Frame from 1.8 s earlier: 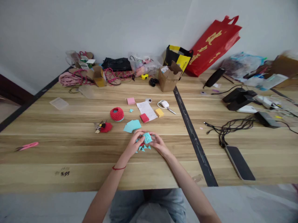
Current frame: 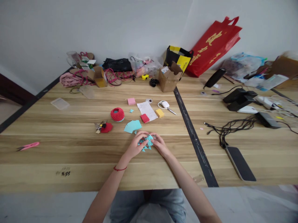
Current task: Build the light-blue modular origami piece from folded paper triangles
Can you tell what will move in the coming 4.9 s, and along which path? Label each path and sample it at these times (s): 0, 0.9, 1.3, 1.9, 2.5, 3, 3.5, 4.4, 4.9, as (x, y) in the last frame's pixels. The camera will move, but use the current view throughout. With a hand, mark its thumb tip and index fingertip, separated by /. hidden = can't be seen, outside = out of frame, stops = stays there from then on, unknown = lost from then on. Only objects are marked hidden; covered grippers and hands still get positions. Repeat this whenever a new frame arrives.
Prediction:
left hand: (148, 141)/(149, 140) (143, 136)/(142, 137) (150, 150)/(151, 148) (145, 137)/(142, 138) (145, 137)/(143, 133) (140, 140)/(139, 137) (147, 138)/(146, 141) (145, 137)/(143, 141) (145, 136)/(143, 141)

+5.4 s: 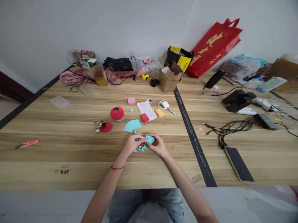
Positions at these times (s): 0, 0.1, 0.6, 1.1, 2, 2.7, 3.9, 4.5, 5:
left hand: (147, 140)/(146, 140) (147, 141)/(146, 141) (142, 136)/(142, 136) (144, 136)/(145, 137) (142, 135)/(142, 136) (142, 135)/(142, 137) (145, 138)/(143, 139) (144, 137)/(142, 139) (141, 134)/(143, 131)
right hand: (147, 143)/(147, 136) (147, 143)/(148, 136) (149, 142)/(149, 134) (150, 141)/(149, 134) (148, 143)/(149, 134) (148, 144)/(149, 135) (146, 145)/(147, 136) (146, 144)/(147, 136) (151, 139)/(153, 133)

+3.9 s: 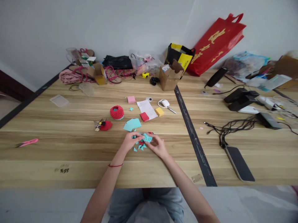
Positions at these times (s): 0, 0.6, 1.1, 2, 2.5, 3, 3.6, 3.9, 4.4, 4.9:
left hand: (144, 137)/(142, 138) (144, 136)/(142, 138) (141, 133)/(142, 130) (141, 134)/(140, 133) (142, 136)/(143, 136) (144, 136)/(142, 137) stops
right hand: (146, 144)/(147, 135) (146, 143)/(147, 135) (151, 138)/(153, 132) (148, 141)/(150, 133) stops

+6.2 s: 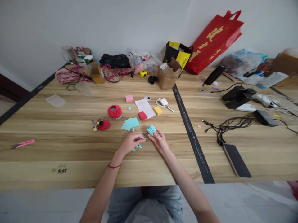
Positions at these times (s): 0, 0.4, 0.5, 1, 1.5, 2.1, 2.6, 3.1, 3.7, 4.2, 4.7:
light-blue modular origami piece: (151, 130) (147, 133) (147, 133) (151, 131) (151, 131) (149, 132) (147, 134) stops
light-blue folded paper triangle: hidden (140, 132) (140, 133) (148, 146) stops
left hand: (145, 140)/(145, 141) (138, 133)/(138, 133) (140, 135)/(139, 132) (142, 135)/(142, 133) (140, 139)/(140, 139) (141, 134)/(140, 133) (141, 134)/(140, 133) (140, 134)/(141, 135) (141, 134)/(140, 137) (142, 136)/(141, 137) (144, 137)/(143, 138)
right hand: (153, 132)/(153, 128) (150, 136)/(149, 130) (149, 136)/(149, 131) (154, 133)/(153, 129) (153, 133)/(153, 129) (149, 136)/(151, 130) (148, 137)/(149, 132) stops

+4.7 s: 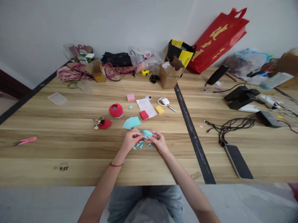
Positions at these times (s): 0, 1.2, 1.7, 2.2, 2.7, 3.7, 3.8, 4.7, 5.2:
light-blue modular origami piece: (147, 134) (151, 131) (151, 131) (153, 131) (153, 131) (149, 133) (149, 133) (147, 135) (146, 136)
left hand: (145, 136)/(144, 137) (141, 134)/(142, 133) (140, 134)/(141, 132) (140, 134)/(140, 135) (138, 136)/(140, 135) (142, 134)/(142, 132) stops
right hand: (148, 137)/(149, 132) (154, 132)/(153, 130) (154, 132)/(152, 129) (155, 132)/(152, 129) (156, 131)/(152, 130) (152, 134)/(150, 130) (152, 134)/(150, 131) (150, 136)/(148, 133) (149, 137)/(148, 134)

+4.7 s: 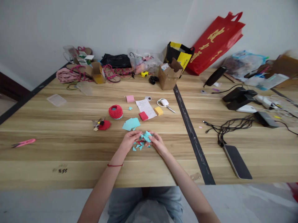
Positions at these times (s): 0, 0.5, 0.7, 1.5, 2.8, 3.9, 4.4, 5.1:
light-blue folded paper triangle: hidden hidden hidden hidden (135, 129) (143, 134) (142, 136) (142, 137)
left hand: (142, 134)/(141, 133) (142, 133)/(142, 133) (142, 134)/(141, 134) (145, 138)/(142, 135) (136, 130)/(137, 129) (143, 136)/(142, 135) (142, 138)/(139, 134) (141, 138)/(139, 135)

